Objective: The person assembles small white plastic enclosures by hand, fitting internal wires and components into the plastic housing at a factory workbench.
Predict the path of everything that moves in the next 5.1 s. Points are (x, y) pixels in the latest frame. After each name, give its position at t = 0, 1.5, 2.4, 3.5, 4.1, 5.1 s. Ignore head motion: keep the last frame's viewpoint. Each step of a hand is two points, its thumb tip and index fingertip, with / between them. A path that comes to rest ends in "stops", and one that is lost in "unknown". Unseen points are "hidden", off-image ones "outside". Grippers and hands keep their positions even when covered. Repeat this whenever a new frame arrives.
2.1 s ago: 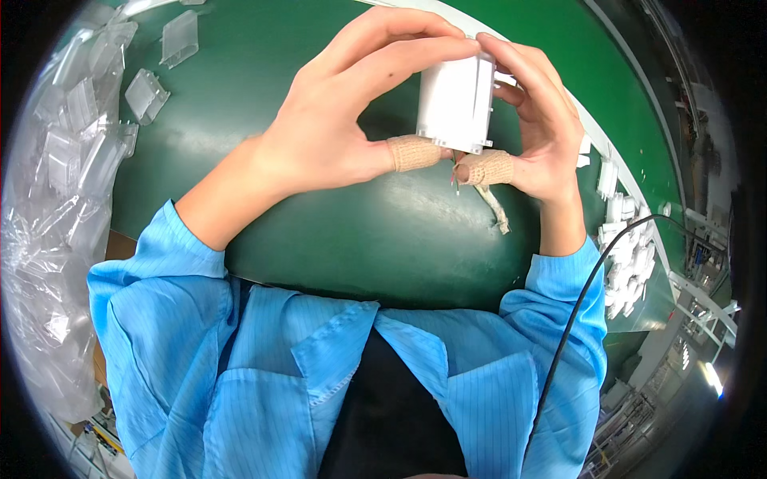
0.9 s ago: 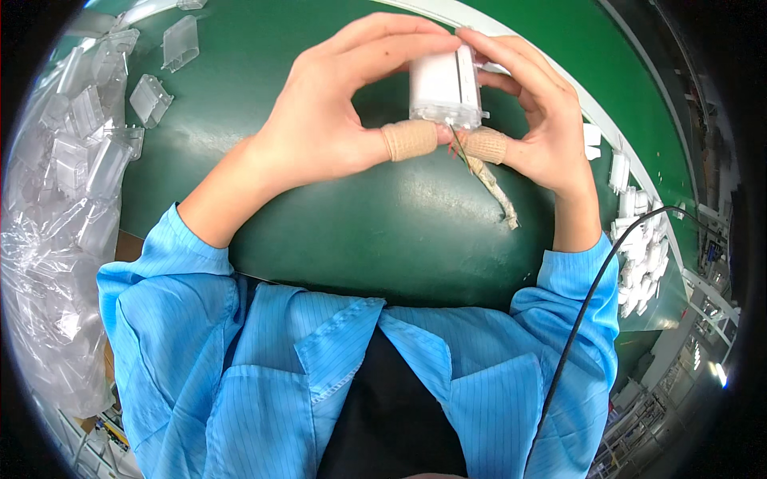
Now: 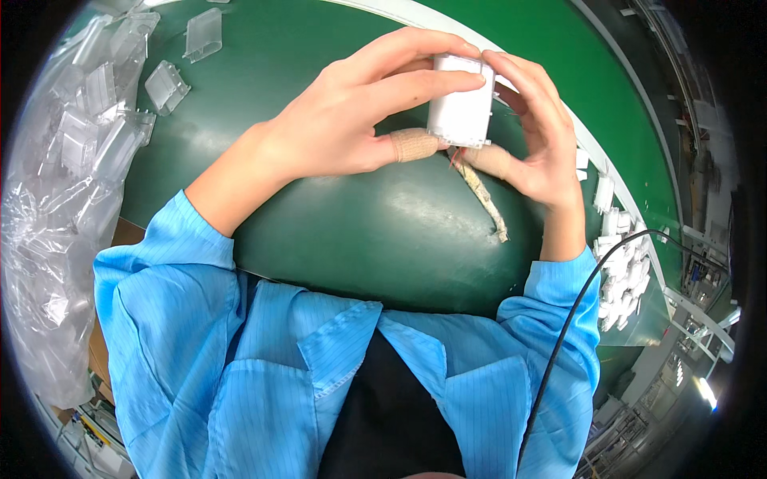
white enclosure with clear cover: (460, 102) hidden hidden (610, 133) stops
white plastic housing with wires: hidden outside (509, 62) (493, 57) (490, 53) (479, 58)
clear plastic cover: hidden hidden (405, 45) (415, 77) (419, 77) (446, 65)
left hand: (436, 137)/(487, 89) outside (426, 90)/(416, 17) (426, 98)/(442, 70) (429, 104)/(444, 62) (430, 96)/(451, 24)
right hand: (462, 159)/(484, 57) outside (495, 61)/(500, 32) (484, 59)/(482, 45) (493, 59)/(490, 32) (501, 50)/(463, 45)

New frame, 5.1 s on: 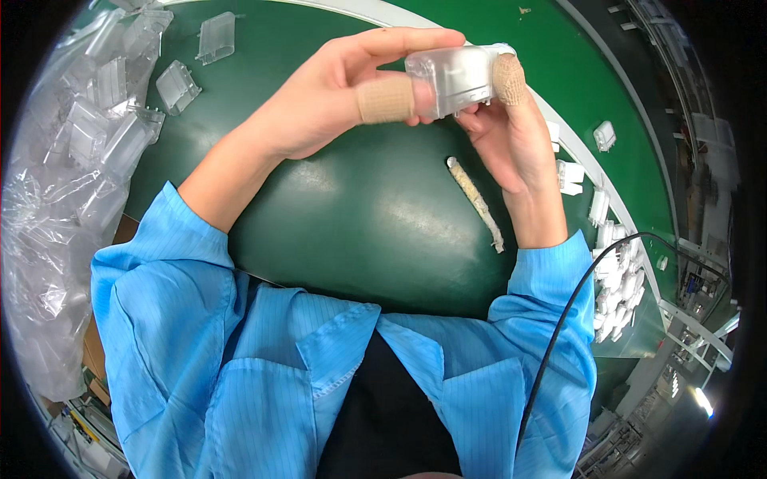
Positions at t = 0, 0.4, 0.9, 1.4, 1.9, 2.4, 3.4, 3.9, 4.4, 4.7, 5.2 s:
white plastic housing with wires: (482, 74) (448, 83) (440, 82) (430, 86) (443, 101) (443, 99) (433, 81) (430, 79) (433, 81) (435, 88) (436, 92)
clear plastic cover: (451, 80) (437, 102) (433, 97) (432, 93) (443, 102) (443, 101) (434, 82) (431, 80) (434, 82) (438, 92) (438, 94)
tape-wrapped pick tool: (476, 201) (476, 201) (476, 201) (476, 201) (476, 201) (476, 201) (589, 159) (517, 184) (524, 180) (575, 120) (560, 167)
left hand: (436, 110)/(457, 41) (430, 177)/(468, 28) (440, 167)/(466, 31) (446, 141)/(438, 29) (444, 148)/(451, 71) (440, 147)/(451, 72) (453, 130)/(448, 60) (450, 126)/(450, 63) (445, 132)/(454, 66) (435, 142)/(457, 64) (435, 145)/(462, 68)
right hand: (502, 67)/(467, 61) (508, 78)/(435, 56) (479, 70)/(425, 72) (439, 132)/(442, 57) (436, 127)/(439, 68) (442, 135)/(456, 65) (549, 150)/(558, 128) (467, 153)/(491, 133) (478, 159)/(503, 135) (557, 125)/(570, 91) (523, 166)/(550, 136)

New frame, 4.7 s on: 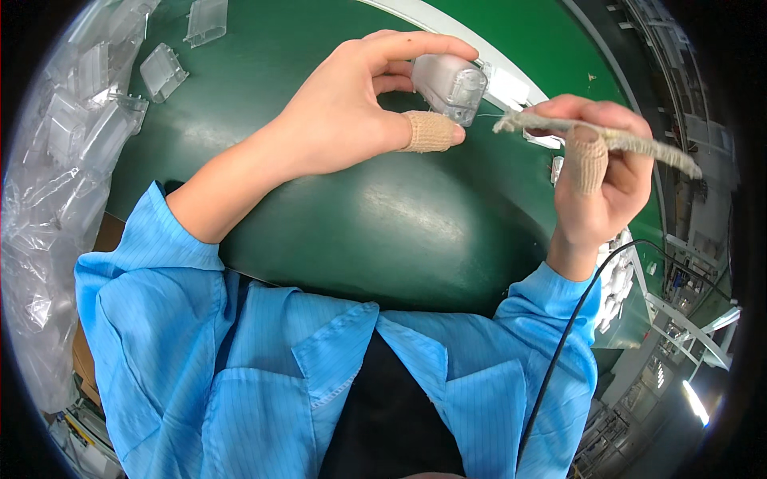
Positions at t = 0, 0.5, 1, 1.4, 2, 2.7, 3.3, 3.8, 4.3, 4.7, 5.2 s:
white plastic housing with wires: (448, 84) (448, 87) (454, 94) (457, 102) (459, 108) (457, 103) (451, 100) (448, 70) (465, 109) (473, 98) (455, 110)
clear plastic cover: (451, 87) (451, 89) (456, 98) (459, 107) (461, 113) (459, 106) (451, 103) (449, 74) (465, 112) (470, 100) (454, 113)
tape-wrapped pick tool: (599, 135) (579, 178) (572, 202) (545, 242) (542, 244) (528, 251) (521, 254) (495, 198) (473, 214) stops
left hand: (445, 139)/(473, 60) (445, 142)/(477, 65) (444, 138)/(474, 65) (438, 150)/(475, 69) (437, 159)/(478, 74) (441, 154)/(468, 62) (437, 143)/(455, 57) (435, 126)/(458, 7) (428, 143)/(489, 37) (427, 145)/(470, 42) (443, 125)/(445, 90)
right hand: (576, 134)/(589, 101) (538, 171)/(567, 144) (533, 197)/(561, 171) (497, 234)/(525, 203) (495, 232)/(517, 203) (482, 220)/(517, 208) (478, 211)/(518, 212) (493, 226)/(494, 211) (465, 180)/(505, 85) (447, 143)/(514, 69) (501, 106)/(492, 79)

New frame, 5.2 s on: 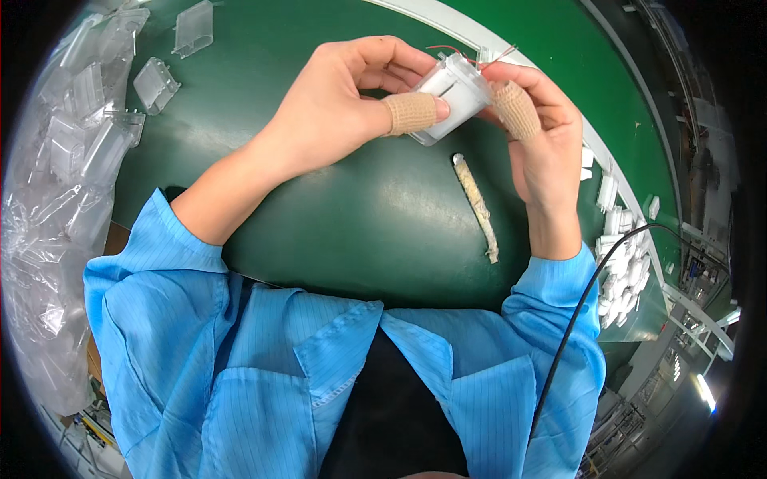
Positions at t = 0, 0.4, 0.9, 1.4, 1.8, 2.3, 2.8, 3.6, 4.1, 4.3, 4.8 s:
white plastic housing with wires: (449, 98) (447, 108) (434, 112) (439, 123) (435, 119) (459, 106) (456, 114) (467, 134) (469, 132) (468, 138) (470, 143)
clear plastic cover: (448, 101) (446, 110) (431, 112) (435, 123) (432, 119) (458, 103) (456, 111) (467, 131) (469, 129) (468, 135) (470, 141)
left hand: (437, 114)/(438, 78) (442, 132)/(440, 94) (433, 134)/(440, 96) (436, 141)/(443, 102) (429, 134)/(449, 93) (423, 126)/(453, 68) (435, 170)/(481, 70) (440, 191)/(494, 110) (444, 190)/(495, 116) (446, 187)/(497, 121) (448, 202)/(497, 127)
right hand: (498, 90)/(488, 62) (487, 104)/(482, 83) (484, 116)/(478, 86) (484, 128)/(478, 99) (471, 133)/(473, 96) (485, 134)/(458, 60) (450, 181)/(487, 52) (456, 206)/(495, 78) (455, 208)/(495, 72) (447, 209)/(497, 77) (444, 200)/(499, 83)

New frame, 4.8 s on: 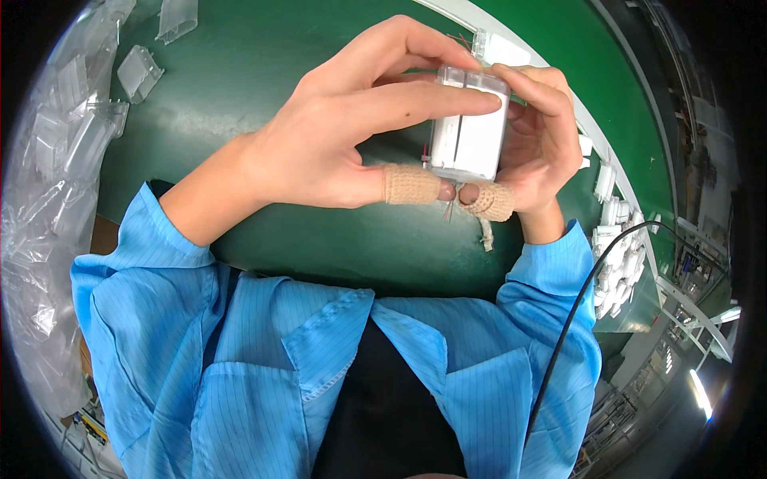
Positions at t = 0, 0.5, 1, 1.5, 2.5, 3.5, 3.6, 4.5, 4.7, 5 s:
white plastic housing with wires: (467, 127) (469, 125) (464, 113) (448, 109) (453, 118) (455, 113) (453, 115) (457, 85) (453, 86) (444, 112)
clear plastic cover: (467, 125) (469, 123) (464, 110) (448, 108) (454, 115) (454, 110) (453, 112) (457, 85) (453, 86) (444, 112)
left hand: (443, 189)/(498, 111) (440, 192)/(490, 110) (439, 167)/(491, 86) (427, 166)/(484, 78) (433, 169)/(480, 69) (449, 163)/(476, 85) (447, 163)/(476, 91) (447, 138)/(460, 40) (441, 140)/(462, 42) (419, 151)/(464, 84)
right hand: (438, 186)/(499, 64) (438, 181)/(500, 64) (451, 204)/(497, 47) (440, 185)/(485, 51) (441, 200)/(490, 56) (435, 174)/(472, 54) (433, 177)/(472, 56) (453, 145)/(473, 37) (448, 150)/(468, 39) (433, 171)/(464, 63)

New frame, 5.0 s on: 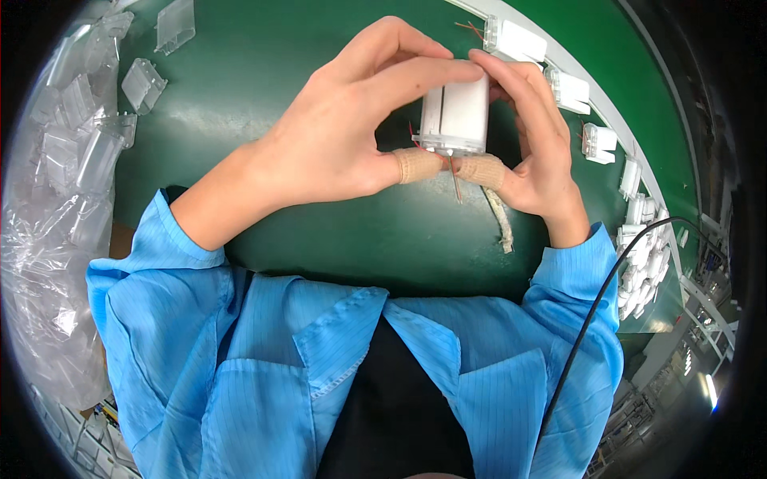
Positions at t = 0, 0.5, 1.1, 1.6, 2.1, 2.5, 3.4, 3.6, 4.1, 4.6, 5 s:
white plastic housing with wires: (454, 109) (464, 106) (462, 102) (466, 107) (477, 112) (473, 89) (454, 86) (448, 86) (453, 83) (585, 28) hidden
clear plastic cover: (454, 109) (464, 106) (462, 102) (466, 107) (477, 112) (473, 89) (454, 86) (448, 86) (453, 83) (585, 28) hidden
left hand: (430, 151)/(473, 78) (440, 137)/(504, 103) (444, 129)/(492, 71) (439, 149)/(487, 82) (448, 159)/(494, 102) (455, 149)/(510, 85) (435, 43)/(455, 44) (434, 71)/(439, 1) (442, 69)/(440, 26) (435, 75)/(444, 39) (340, 17)/outside
right hand: (446, 172)/(472, 55) (456, 170)/(483, 48) (497, 162)/(497, 50) (464, 158)/(487, 50) (453, 158)/(496, 54) (467, 148)/(507, 34) (466, 88)/(482, 22) (464, 92)/(482, 19) (460, 96)/(475, 28) (591, 22)/(600, 17) outside

